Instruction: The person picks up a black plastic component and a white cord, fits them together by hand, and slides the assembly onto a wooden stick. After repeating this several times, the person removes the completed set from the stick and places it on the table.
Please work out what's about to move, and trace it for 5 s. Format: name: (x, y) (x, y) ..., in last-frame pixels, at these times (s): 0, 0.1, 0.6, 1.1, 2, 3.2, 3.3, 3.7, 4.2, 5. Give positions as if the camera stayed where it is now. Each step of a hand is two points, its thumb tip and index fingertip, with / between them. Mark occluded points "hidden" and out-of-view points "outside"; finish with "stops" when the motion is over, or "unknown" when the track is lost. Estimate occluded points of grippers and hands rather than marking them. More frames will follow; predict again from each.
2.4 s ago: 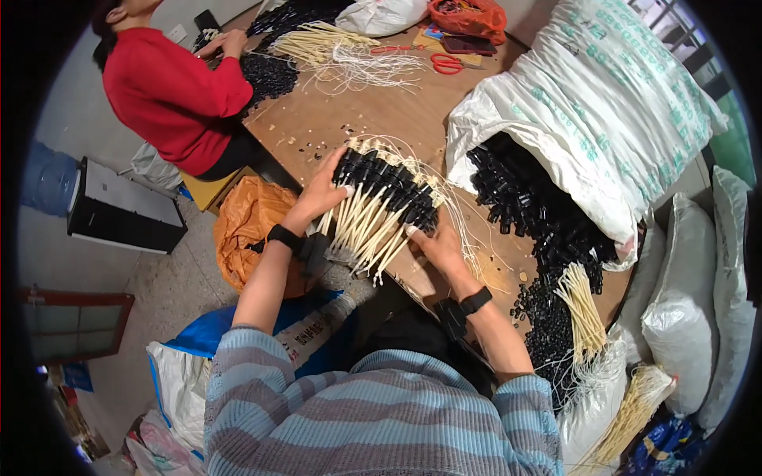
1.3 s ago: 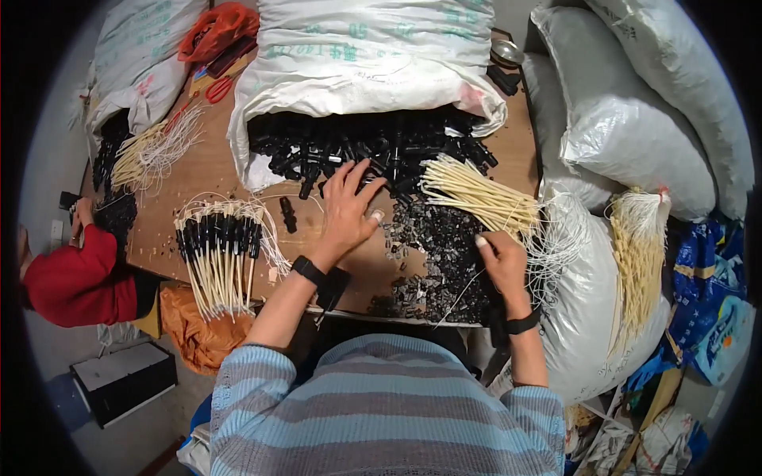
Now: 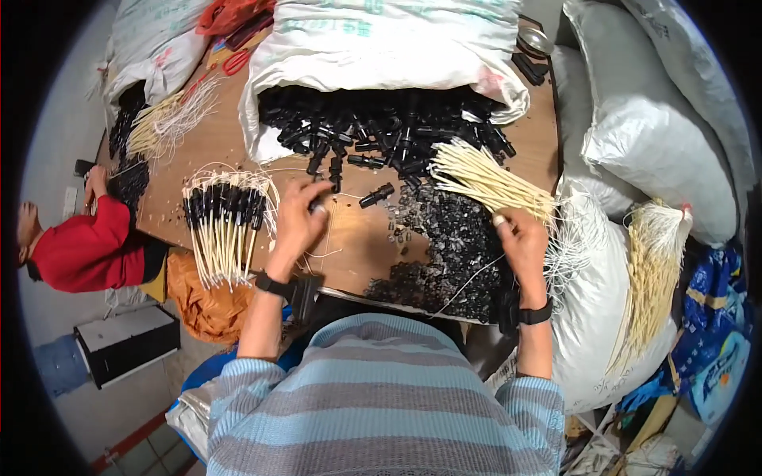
black plastic fitting: (319, 200) (369, 222) (400, 219) (374, 206) hidden (401, 246) (396, 246) (393, 261) (394, 250) (397, 232)
cream stick with white cord: hidden hidden hidden (406, 236) (347, 233) (329, 243) (327, 248) (333, 248) (339, 248) (339, 214)
left hand: (323, 210)/(333, 186) (371, 222)/(387, 203) (404, 227)/(400, 214) (368, 210)/(380, 196) (421, 247)/(434, 239) (387, 247)/(406, 226) (389, 249)/(409, 228) (375, 240)/(386, 230) (404, 239)/(415, 230) (393, 227)/(403, 213)
right hand: (498, 219)/(501, 211) (513, 208)/(516, 199) (504, 212)/(505, 203) (446, 254)/(437, 241) (432, 237)/(435, 222) (410, 245)/(407, 235) (408, 247)/(406, 239) (406, 254)/(402, 248) (421, 239)/(414, 235) (418, 236)/(425, 229)

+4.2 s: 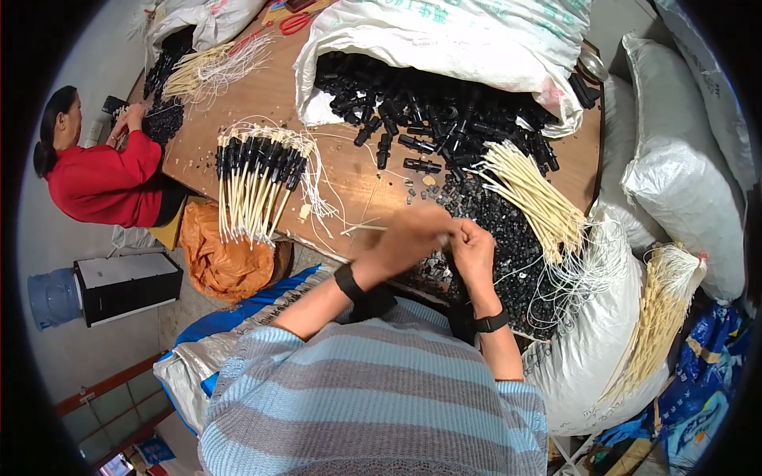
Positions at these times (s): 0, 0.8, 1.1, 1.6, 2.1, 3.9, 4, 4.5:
black plastic fitting: (428, 238) (433, 220) (429, 225) (425, 224) hidden hidden hidden hidden
black plastic fitting: (421, 165) (421, 165) (421, 165) (421, 165) (421, 165) (391, 188) (389, 188) (277, 248)
cream stick with white cord: (369, 227) (379, 192) (367, 214) (354, 218) (348, 214) hidden hidden hidden
left hand: (438, 228)/(452, 221) (431, 214)/(444, 203) (422, 233)/(446, 216) (416, 224)/(425, 211) (418, 225)/(425, 211) (394, 195)/(408, 184) (395, 197)/(405, 185) (287, 240)/(281, 234)
right hand: (452, 232)/(446, 227) (452, 229)/(459, 223) (457, 243)/(445, 224) (454, 244)/(441, 218) (429, 227)/(432, 211) (485, 221)/(486, 211) (487, 221)/(488, 212) (482, 209)/(486, 201)

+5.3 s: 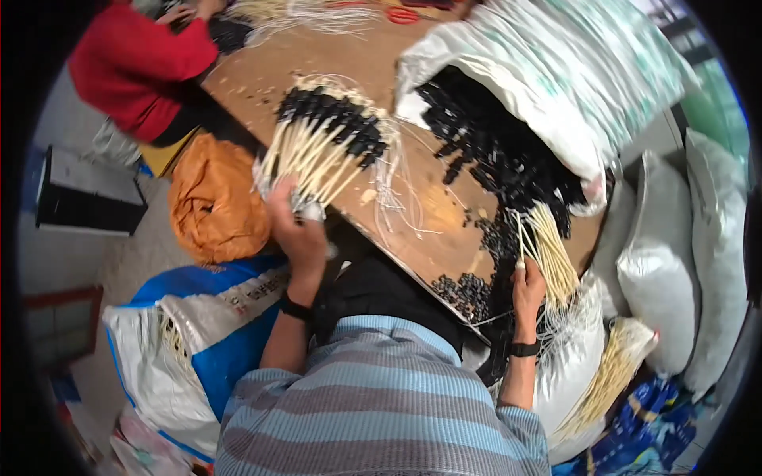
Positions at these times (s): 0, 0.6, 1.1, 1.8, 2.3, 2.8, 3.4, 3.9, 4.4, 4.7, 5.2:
black plastic fitting: (383, 192) (418, 176) (457, 223) (479, 240) (466, 255) (442, 216) (464, 248) (468, 266) (466, 257) (465, 270) (473, 260)
cream stick with white cord: (520, 240) (504, 253) (484, 249) (492, 254) (477, 268) (456, 215) (401, 232) (410, 236) (409, 246) (435, 270) (437, 259)
left hand: (311, 209)/(300, 183) (408, 177)/(417, 167) (448, 230)/(469, 219) (467, 235)/(492, 224) (450, 244)/(470, 245) (449, 229)/(450, 224) (448, 250)/(468, 240) (458, 260)/(482, 249) (468, 258)/(486, 248) (464, 247)/(475, 235) (468, 229)/(485, 220)
right hand: (520, 264)/(518, 259) (507, 283)/(507, 272) (496, 278)/(495, 264) (506, 276)/(512, 264) (485, 280)/(494, 272) (522, 285)/(522, 283) (487, 266)/(487, 257) (478, 269)/(479, 257) (479, 268)/(481, 255) (483, 265)/(481, 259) (492, 254)/(487, 256)

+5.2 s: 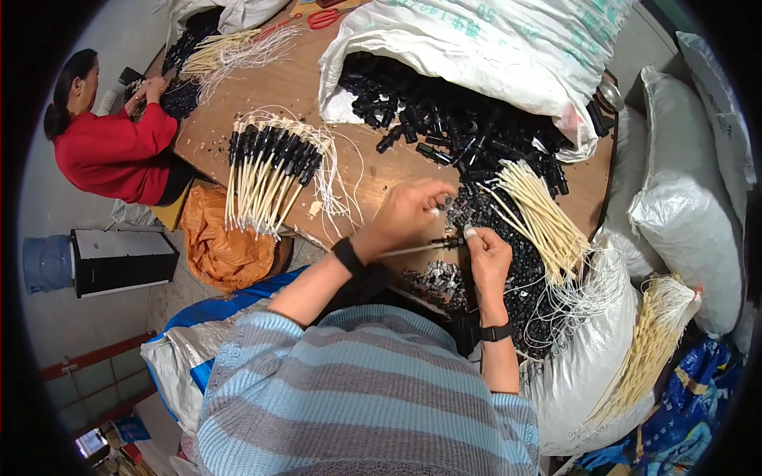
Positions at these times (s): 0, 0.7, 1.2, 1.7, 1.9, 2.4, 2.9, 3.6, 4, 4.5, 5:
black plastic fitting: (449, 243) (423, 227) (402, 214) (395, 211) (392, 210) (396, 204) (377, 235) hidden hidden hidden hidden
black plastic fitting: hidden hidden hidden hidden hidden hidden hidden hidden hidden (432, 183) (408, 183)
cream stick with white cord: (407, 250) hidden hidden hidden (326, 249) (331, 242) (304, 262) hidden hidden hidden hidden
cream stick with white cord: hidden hidden hidden hidden hidden hidden hidden hidden hidden (500, 223) (454, 209)
left hand: (431, 211)/(447, 196) (428, 226)/(434, 217) (397, 216)/(395, 212) (385, 214)/(379, 209) (377, 211)/(368, 207) (396, 232)/(394, 202) (368, 249)/(378, 225) (273, 150)/(263, 128) (407, 158)/(421, 135) (420, 188)/(436, 171) (402, 194)/(418, 179)
right hand: (468, 231)/(465, 235) (445, 233)/(444, 228) (400, 216)/(410, 209) (396, 222)/(402, 211) (392, 213)/(397, 201) (407, 202)/(403, 195) (395, 238)/(383, 223) (401, 230)/(400, 209) (475, 240)/(482, 222) (535, 246)/(537, 238) (489, 251)/(490, 240)

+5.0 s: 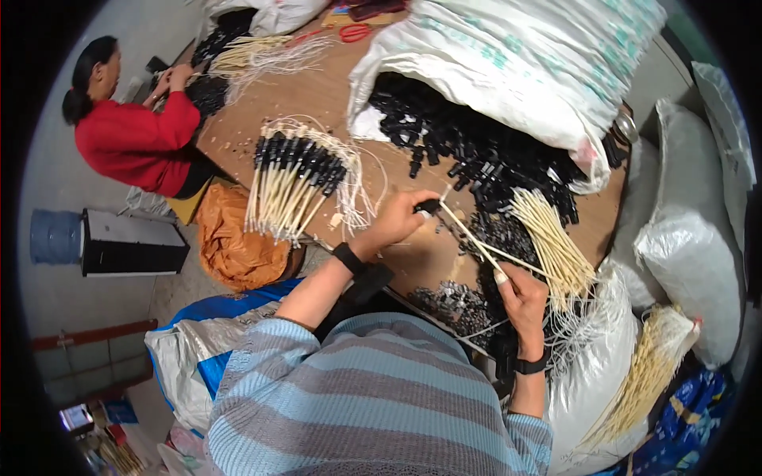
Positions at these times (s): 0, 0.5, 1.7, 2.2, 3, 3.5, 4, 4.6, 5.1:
black plastic fitting: (427, 206) (420, 210) (447, 263) (451, 259) (455, 271) (454, 262) (408, 239) (355, 236) (369, 230)
cream stick with white cord: (469, 234) (439, 204) (378, 245) (382, 242) (416, 267) (381, 259) (343, 251) hidden hidden
left hand: (421, 215)/(437, 202) (429, 229)/(431, 217) (437, 269)/(460, 252) (445, 263)/(449, 248) (420, 218)/(434, 209) (446, 245)/(459, 234) (406, 250)/(415, 233) (357, 240)/(359, 231) (366, 234)/(366, 230)
right hand: (500, 276)/(501, 266) (527, 265)/(527, 259) (459, 268)/(458, 257) (464, 267)/(464, 256) (470, 267)/(468, 264) (469, 258)/(464, 259) (416, 243)/(415, 231) (356, 238)/(368, 234) (370, 227)/(385, 229)

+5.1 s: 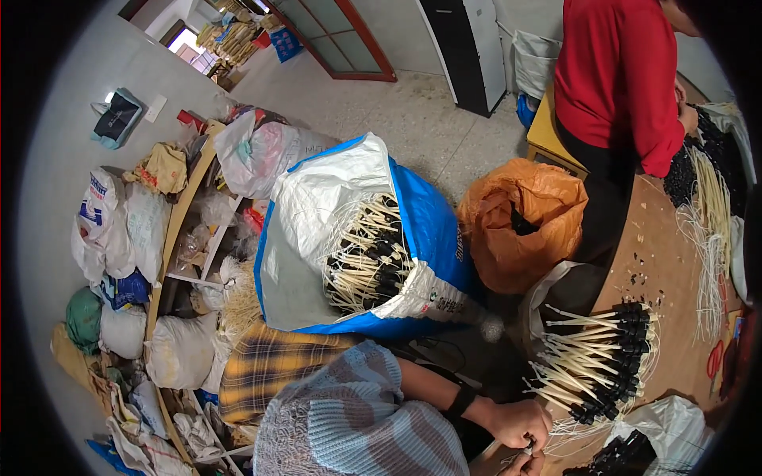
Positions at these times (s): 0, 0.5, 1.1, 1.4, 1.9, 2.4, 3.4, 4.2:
black plastic fitting: (530, 443) (528, 442) (527, 442) (526, 442) (491, 474) outside hidden hidden
cream stick with white cord: hidden hidden hidden (500, 385) (495, 424) (507, 453) hidden hidden
left hand: (526, 443)/(529, 448) (544, 453)/(534, 460) (533, 456)/(541, 453) (520, 438)/(544, 443) (492, 470)/(496, 475) outside outside (570, 468)/(586, 473)
right hand: (532, 448)/(528, 447) (529, 453)/(521, 453) (525, 461)/(529, 452) (516, 451)/(528, 446) outside outside outside outside

